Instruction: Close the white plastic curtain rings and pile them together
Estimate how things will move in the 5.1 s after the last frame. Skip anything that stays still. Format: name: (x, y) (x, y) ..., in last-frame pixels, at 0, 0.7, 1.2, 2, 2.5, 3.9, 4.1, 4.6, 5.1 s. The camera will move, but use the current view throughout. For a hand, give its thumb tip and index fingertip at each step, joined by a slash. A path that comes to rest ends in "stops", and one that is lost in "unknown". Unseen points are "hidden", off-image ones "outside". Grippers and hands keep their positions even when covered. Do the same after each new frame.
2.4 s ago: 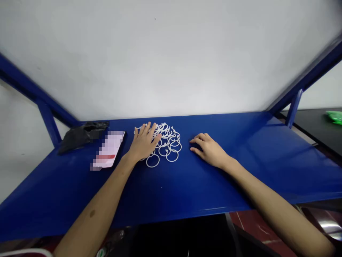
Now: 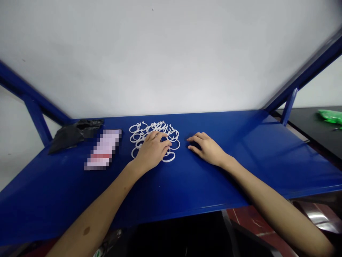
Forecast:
white plastic curtain ring: (169, 156) (170, 155) (182, 150) (181, 149) (184, 153) (223, 134) stops
white plastic curtain ring: hidden hidden hidden hidden hidden (181, 148) (180, 150) (210, 132) (217, 130)
left hand: (168, 145)/(171, 146) (172, 140)/(174, 137) (180, 147)/(182, 147) (177, 147)/(178, 151) (178, 151)/(183, 155) (178, 143)/(179, 141) (177, 145)/(179, 144) (175, 145)/(178, 135) (174, 147)/(174, 150)
right hand: (191, 146)/(188, 142) (184, 150)/(183, 148) (187, 149)/(186, 149) (189, 152)/(184, 155) (189, 157)/(184, 159) (187, 150)/(183, 146) (186, 153)/(183, 152) (209, 128)/(205, 129) (206, 131)/(205, 128)

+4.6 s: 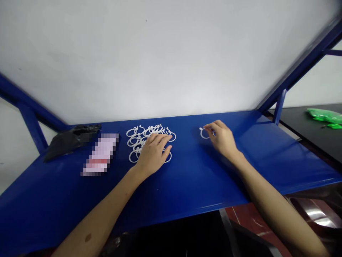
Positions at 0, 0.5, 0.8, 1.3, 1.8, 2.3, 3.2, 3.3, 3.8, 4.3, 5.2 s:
white plastic curtain ring: (205, 133) (212, 132) (216, 131) stops
white plastic curtain ring: hidden (172, 147) (179, 147) (180, 151) (186, 150) (211, 130) stops
white plastic curtain ring: hidden hidden hidden (168, 159) (168, 159) (167, 156) (179, 153) (178, 153) (216, 132) (209, 134) (209, 134)
white plastic curtain ring: hidden hidden hidden hidden hidden hidden hidden hidden (163, 155) (172, 157) (191, 142)
left hand: (172, 147)/(175, 137) (171, 150)/(172, 152) (178, 152)/(178, 155) (175, 148)/(177, 150) (177, 153)/(178, 149) (166, 150)/(167, 151) (175, 149)/(179, 151) (175, 149)/(179, 152) (158, 154)/(166, 148) (171, 149)/(172, 151) (175, 148)/(175, 137)
right hand: (204, 130)/(200, 131) (202, 132)/(201, 129) (182, 149)/(180, 145) (184, 152)/(182, 153) (187, 148)/(182, 148) (214, 126)/(216, 118) (183, 155)/(180, 158) (183, 158)/(178, 159) (214, 127)/(212, 125) (190, 145)/(189, 139) (192, 139)/(187, 142)

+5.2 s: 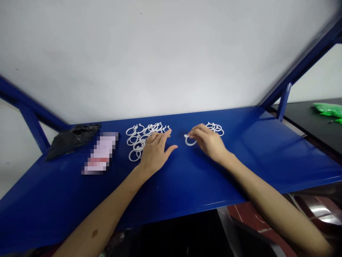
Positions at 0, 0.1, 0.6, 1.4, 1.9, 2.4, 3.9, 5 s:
white plastic curtain ring: (190, 140) (209, 130) (216, 132) (215, 139) stops
white plastic curtain ring: hidden hidden (159, 142) (179, 144) (177, 151) (216, 129) (215, 130) hidden
white plastic curtain ring: hidden hidden hidden hidden hidden hidden (176, 149) (225, 135)
left hand: (174, 146)/(174, 134) (168, 143)/(166, 136) (163, 139)/(162, 142) (180, 151)/(181, 149) (175, 148)/(179, 149) (165, 142)/(166, 137) (173, 144)/(172, 143) (164, 141)/(164, 142)
right hand: (191, 137)/(187, 140) (207, 124)/(202, 126) (218, 128)/(214, 127) (184, 144)/(184, 142) (183, 155)/(180, 157) (217, 125)/(216, 126) (181, 149)/(179, 149) (227, 131)/(224, 131)

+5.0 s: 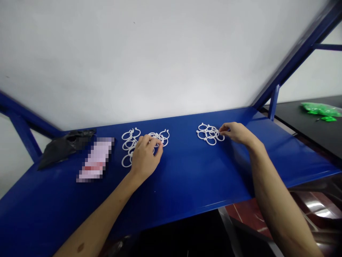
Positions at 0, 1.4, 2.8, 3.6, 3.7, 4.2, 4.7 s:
white plastic curtain ring: (157, 145) (175, 154) (220, 128) (220, 130) stops
white plastic curtain ring: hidden hidden (163, 141) (172, 143) (176, 144) (175, 149) (177, 149)
left hand: (161, 144)/(161, 145) (173, 151)/(175, 155) (162, 145)/(163, 146) (171, 148)/(173, 149) (175, 152)/(177, 152) (170, 146)/(172, 145) (172, 149)/(173, 148)
right hand: (222, 133)/(220, 132) (182, 156)/(173, 151) (222, 125)/(221, 124) (207, 125)/(205, 123) (191, 140)/(189, 134) (180, 150)/(177, 146) (183, 149)/(177, 148)

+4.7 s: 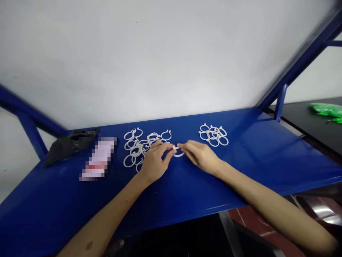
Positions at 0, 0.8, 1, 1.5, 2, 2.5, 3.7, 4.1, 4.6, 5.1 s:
white plastic curtain ring: (178, 151) (220, 127) (219, 127) (218, 127) (218, 127) (218, 127) hidden hidden hidden hidden
white plastic curtain ring: hidden (166, 146) (166, 146) (172, 145) (177, 147) (179, 152) (213, 124) stops
white plastic curtain ring: (166, 136) (166, 136) (166, 136) (166, 136) (166, 136) (166, 136) (167, 138) (168, 142) (175, 145) (175, 148)
left hand: (174, 150)/(175, 149) (166, 149)/(167, 151) (167, 149)/(167, 151) (175, 151)/(176, 152) (177, 154)/(176, 148) (172, 148)/(173, 148) (167, 149)/(166, 142) (169, 151)/(170, 144) (175, 151)/(175, 153) (174, 148)/(174, 146)
right hand: (185, 150)/(179, 149) (220, 124)/(217, 124) (221, 123)/(218, 123) (182, 150)/(181, 145) (178, 151)/(179, 151) (179, 147)/(180, 146) (213, 125)/(213, 126) (212, 124)/(211, 126) (186, 143)/(185, 140) (179, 149)/(180, 146)

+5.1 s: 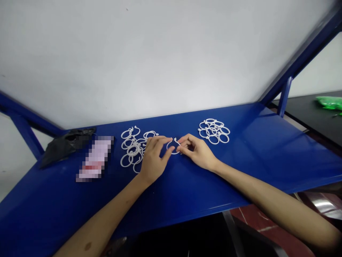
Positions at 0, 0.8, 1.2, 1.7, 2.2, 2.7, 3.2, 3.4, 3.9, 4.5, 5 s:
white plastic curtain ring: (173, 146) (197, 123) (198, 130) stops
white plastic curtain ring: (150, 134) (151, 135) (154, 139) (175, 150) (173, 155) (188, 134) (204, 133) (203, 134) (202, 133) (202, 133) hidden
white plastic curtain ring: hidden hidden hidden (154, 140) (154, 140) (154, 140) (154, 140) (157, 142) (172, 149) (173, 154) (186, 146)
left hand: (172, 147)/(173, 144) (162, 142)/(162, 133) (157, 141)/(158, 138) (171, 146)/(173, 147) (171, 151)/(173, 153) (167, 145)/(167, 137) (159, 144)/(159, 144) (162, 143)/(163, 144) (170, 145)/(171, 147) (173, 151)/(174, 153) (170, 149)/(171, 143)
right hand: (177, 148)/(178, 144) (196, 127)/(194, 130) (202, 128)/(199, 128) (179, 150)/(176, 145) (177, 154)/(178, 159) (190, 139)/(189, 141) (204, 134)/(200, 135) (199, 135)/(195, 134) (179, 151)/(176, 145) (178, 156)/(176, 158) (187, 142)/(186, 144)

